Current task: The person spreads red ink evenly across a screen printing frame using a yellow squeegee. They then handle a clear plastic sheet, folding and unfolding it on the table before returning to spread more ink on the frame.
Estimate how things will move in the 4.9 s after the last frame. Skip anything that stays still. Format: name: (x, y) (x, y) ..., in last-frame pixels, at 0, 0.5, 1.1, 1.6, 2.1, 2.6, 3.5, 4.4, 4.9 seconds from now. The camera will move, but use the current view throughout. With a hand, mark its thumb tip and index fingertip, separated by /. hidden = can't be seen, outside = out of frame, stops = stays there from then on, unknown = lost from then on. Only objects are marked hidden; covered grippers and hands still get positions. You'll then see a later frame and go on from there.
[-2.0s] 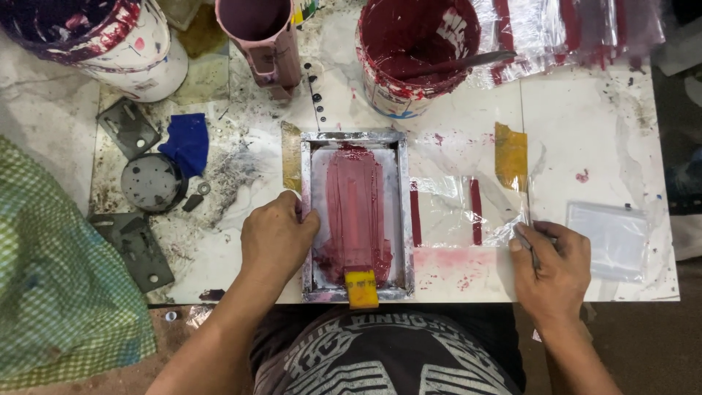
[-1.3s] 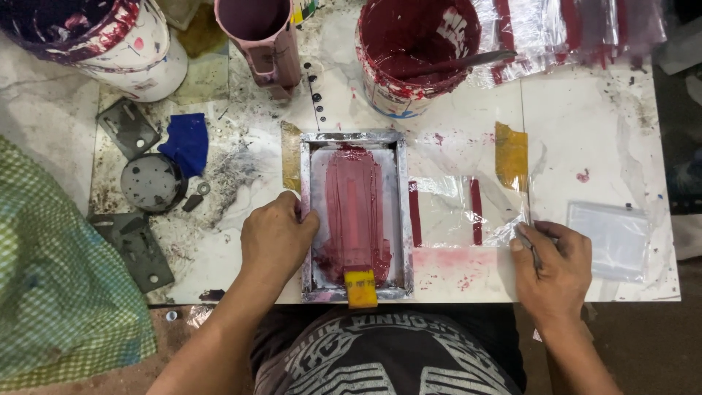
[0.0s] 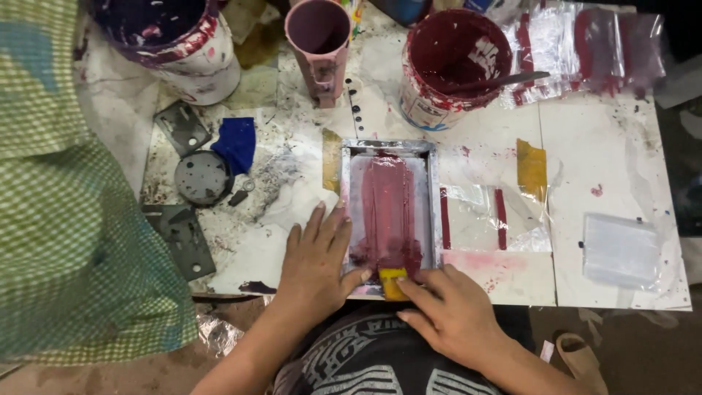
yellow squeegee: (394, 283) (387, 277) (388, 150) (382, 155) (378, 248) (390, 163) (392, 207) (388, 240) (399, 178)
left hand: (368, 269)/(349, 221) (379, 279)/(350, 221) (373, 296)/(352, 227) stops
right hand: (400, 313)/(401, 281) (390, 286)/(391, 274) (400, 153)/(400, 152) (389, 159)/(392, 157) (388, 260)/(393, 257) (393, 167)/(398, 160) (394, 208)/(404, 207) (399, 255)/(394, 243) (405, 182)/(405, 173)

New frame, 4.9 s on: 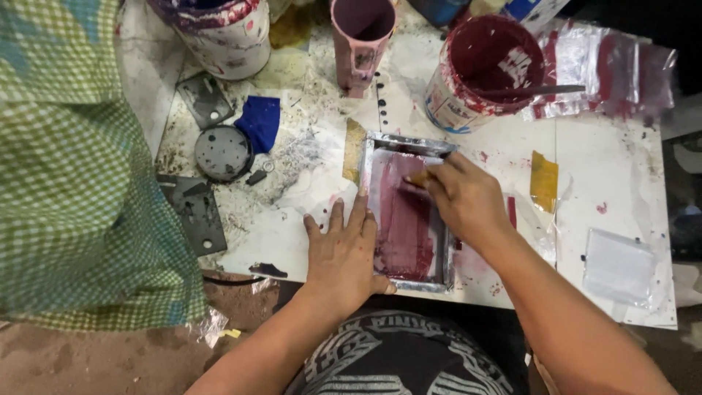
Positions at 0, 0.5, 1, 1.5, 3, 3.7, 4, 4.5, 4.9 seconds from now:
yellow squeegee: (418, 178) (412, 155) (405, 194) (414, 248) (404, 230) (403, 151) (396, 246) (408, 166) (415, 148)
right hand: (425, 182)/(426, 173) (415, 155)/(418, 149) (404, 195)/(408, 195) (418, 246)/(413, 245) (416, 241)/(413, 235) (405, 153)/(409, 149) (409, 258)/(411, 255) (409, 168)/(414, 161) (420, 151)/(422, 144)

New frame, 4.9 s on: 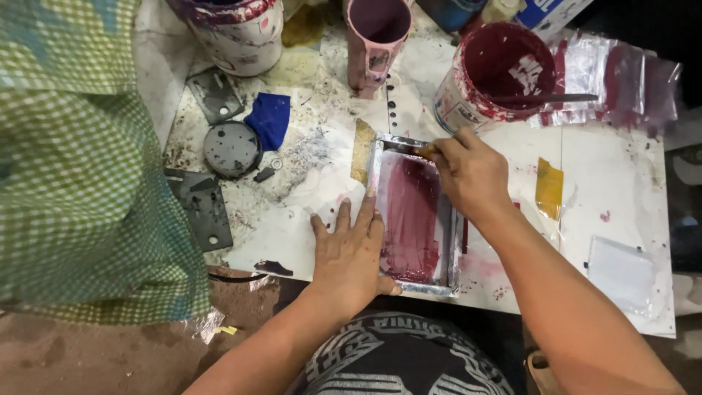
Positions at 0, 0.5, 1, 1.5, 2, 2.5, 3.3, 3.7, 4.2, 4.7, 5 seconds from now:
yellow squeegee: (426, 151) (410, 201) (415, 274) (428, 166) (415, 151) (411, 280) (420, 157) (425, 153) (406, 224) (413, 255) (416, 153)
right hand: (430, 154)/(433, 148) (418, 208)/(417, 207) (420, 274)/(415, 266) (430, 166)/(433, 160) (423, 157)/(425, 154) (428, 279)/(424, 280) (428, 158)/(432, 151) (433, 155)/(435, 150) (419, 239)/(415, 233) (422, 249)/(416, 245) (419, 157)/(421, 151)

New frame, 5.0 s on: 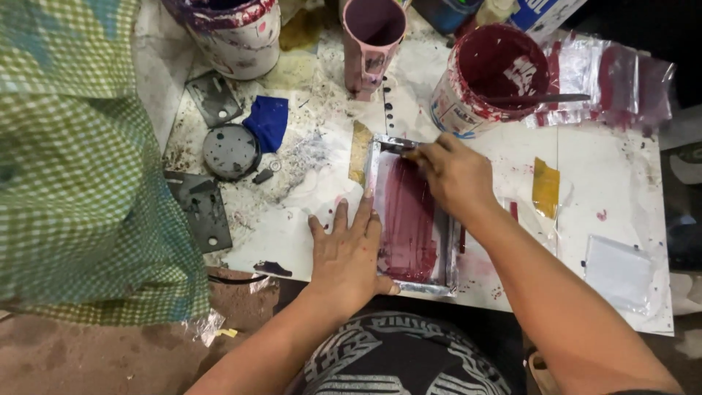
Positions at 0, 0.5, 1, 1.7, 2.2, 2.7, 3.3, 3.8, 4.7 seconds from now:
metal screen printing frame: (414, 215) (414, 215) (414, 215) (414, 215) (413, 220) (407, 220) (401, 221) (278, 169) (266, 158)
yellow squeegee: (414, 155) (401, 277) (400, 279) (398, 282) (263, 227) stops
left hand: (395, 290)/(373, 219) (396, 288)/(374, 218) (399, 290)/(374, 212) (375, 235)/(373, 217) (380, 203)/(357, 197) (373, 216)/(355, 216) (365, 211)/(348, 221) (237, 163)/(226, 172) (229, 146)/(214, 149)
right hand: (416, 159)/(418, 153) (421, 287)/(411, 279) (411, 291)/(410, 281) (423, 307)/(429, 277) (558, 262)/(567, 246) (535, 258)/(549, 243) stops

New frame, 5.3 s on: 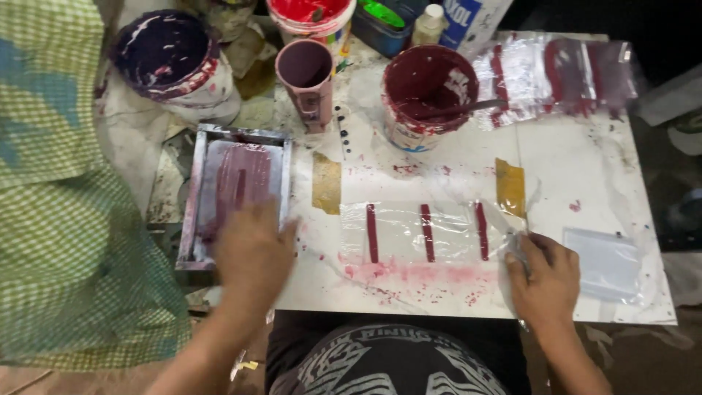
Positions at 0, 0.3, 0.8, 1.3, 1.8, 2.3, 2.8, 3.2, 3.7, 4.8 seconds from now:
clear plastic sheet with red stripes: (428, 233) (427, 231) (427, 232) (465, 221) (546, 172) (590, 105) (616, 72) (616, 72) (536, 129) (567, 58)
left hand: (296, 221)/(274, 211) (342, 217)/(329, 205) (349, 215)/(343, 221) (380, 217)/(378, 218) (474, 176)/(467, 173) (525, 123)/(531, 119) (548, 90)/(502, 68) (531, 179)/(515, 133) (490, 175)/(478, 149) (509, 139)/(483, 120)
right hand: (512, 255)/(519, 235) (513, 250)/(529, 231) (527, 241)/(532, 226) (573, 229)/(578, 219) (650, 159)/(650, 149) outside (693, 72)/outside (626, 247)/(633, 224) (620, 153)/(638, 141) (679, 15)/(674, 26)

